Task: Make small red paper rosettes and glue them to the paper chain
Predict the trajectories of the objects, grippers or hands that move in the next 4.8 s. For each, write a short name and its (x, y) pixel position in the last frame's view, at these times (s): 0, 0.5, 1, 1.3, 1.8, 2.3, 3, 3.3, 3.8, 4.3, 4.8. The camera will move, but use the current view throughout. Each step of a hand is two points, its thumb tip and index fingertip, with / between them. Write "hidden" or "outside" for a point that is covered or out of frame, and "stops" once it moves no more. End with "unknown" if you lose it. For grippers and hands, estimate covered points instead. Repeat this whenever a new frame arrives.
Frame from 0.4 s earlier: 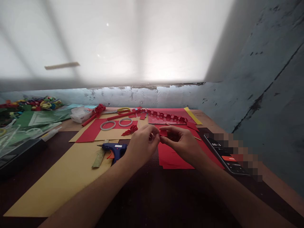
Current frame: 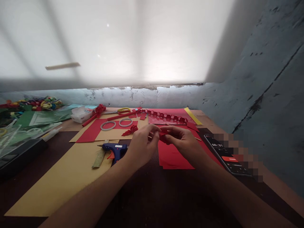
left hand: (157, 132)/(161, 133) (163, 134)/(167, 132) (163, 133)/(164, 132) (166, 134)/(164, 132) (161, 132)/(159, 131) (161, 132)/(160, 130) (165, 133)/(162, 130) (162, 133)/(160, 129) stops
right hand: (162, 135)/(159, 130) (164, 135)/(165, 132) (164, 131)/(164, 131) (164, 133)/(164, 131) (165, 134)/(162, 127) (163, 135)/(164, 128) (165, 131)/(163, 132) (165, 131)/(163, 131) (163, 134)/(161, 134) (161, 135)/(161, 132) (163, 135)/(164, 126)

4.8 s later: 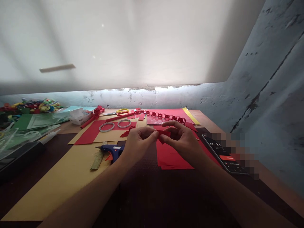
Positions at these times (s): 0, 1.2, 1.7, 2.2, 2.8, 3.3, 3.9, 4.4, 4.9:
left hand: (160, 132)/(161, 135) (160, 134)/(162, 133) (156, 137)/(160, 137) (161, 133)/(158, 133) (161, 134)/(158, 133) (158, 133)/(159, 129) (161, 133)/(159, 139) (163, 139)/(161, 144) (161, 135)/(161, 141)

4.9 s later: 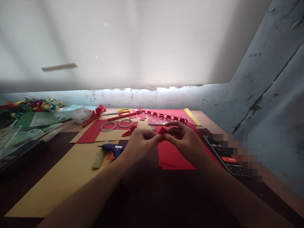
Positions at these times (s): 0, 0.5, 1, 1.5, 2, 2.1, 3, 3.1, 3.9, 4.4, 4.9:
small folded red paper rosette: (163, 133) (161, 139) (164, 133) (161, 129) (162, 129) (162, 129) (161, 132) stops
left hand: (163, 135)/(163, 141) (163, 136)/(163, 139) (164, 139)/(167, 135) (162, 134)/(163, 133) (161, 132)/(161, 131) (161, 132)/(161, 131) (160, 137)/(161, 135) (161, 138)/(160, 136) (159, 131)/(159, 129) (162, 132)/(159, 129) (163, 133)/(162, 131)
right hand: (163, 133)/(165, 126) (161, 141)/(163, 131) (165, 132)/(167, 128) (163, 134)/(164, 132) (162, 134)/(163, 132) (162, 134)/(163, 133) (162, 136)/(165, 136) (162, 136)/(164, 136) (162, 132)/(164, 131) stops

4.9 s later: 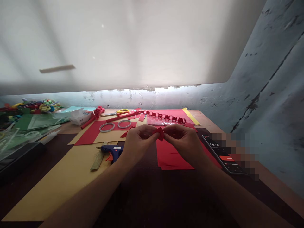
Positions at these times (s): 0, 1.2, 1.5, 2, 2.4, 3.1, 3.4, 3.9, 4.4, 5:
right hand: (162, 133)/(162, 131) (161, 133)/(163, 131) (163, 131)/(164, 131) (161, 132)/(163, 131) (162, 131)/(164, 131) (162, 133)/(161, 131) (162, 133)/(161, 132) (161, 133)/(163, 134) (161, 136)/(157, 135) (163, 134)/(157, 134)

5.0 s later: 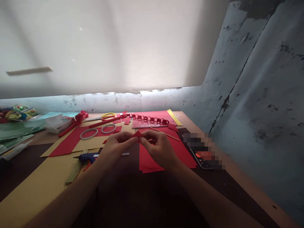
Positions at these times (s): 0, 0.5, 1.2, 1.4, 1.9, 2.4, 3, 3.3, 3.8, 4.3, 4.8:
small folded red paper rosette: (138, 135) (137, 135) (136, 135) (136, 136) (137, 138) (137, 139) (137, 142) (139, 141) (141, 138) stops
left hand: (138, 137)/(139, 139) (138, 138)/(135, 134) (138, 138)/(137, 135) (140, 139)/(138, 137) (139, 140)/(139, 137) (139, 137)/(141, 138) (139, 138)/(140, 140) (138, 137)/(140, 133) (141, 143)/(142, 138) (140, 138)/(141, 138) (139, 138)/(142, 138)
right hand: (140, 137)/(135, 137) (139, 137)/(137, 140) (140, 137)/(139, 141) (140, 137)/(138, 143) (139, 135)/(138, 142) (139, 136)/(138, 143) (138, 142)/(139, 148) (141, 138)/(143, 144) (140, 132)/(142, 138) (139, 133)/(140, 137) (140, 135)/(144, 133)

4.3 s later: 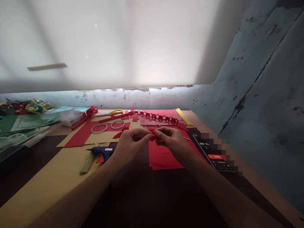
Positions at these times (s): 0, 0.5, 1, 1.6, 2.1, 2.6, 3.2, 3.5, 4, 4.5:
left hand: (153, 135)/(154, 136) (152, 135)/(155, 135) (151, 134)/(152, 137) (150, 134)/(149, 133) (150, 134)/(148, 130) (146, 129)/(148, 133) (152, 137)/(152, 143) (155, 138)/(153, 144) (150, 136)/(148, 142) (147, 132)/(148, 132)
right hand: (152, 130)/(153, 135) (154, 133)/(156, 130) (152, 134)/(155, 132) (150, 137)/(152, 131) (149, 139)/(151, 131) (151, 138)/(152, 130) (152, 136)/(154, 142) (152, 136)/(154, 143) (154, 134)/(153, 137) (152, 138)/(151, 136)

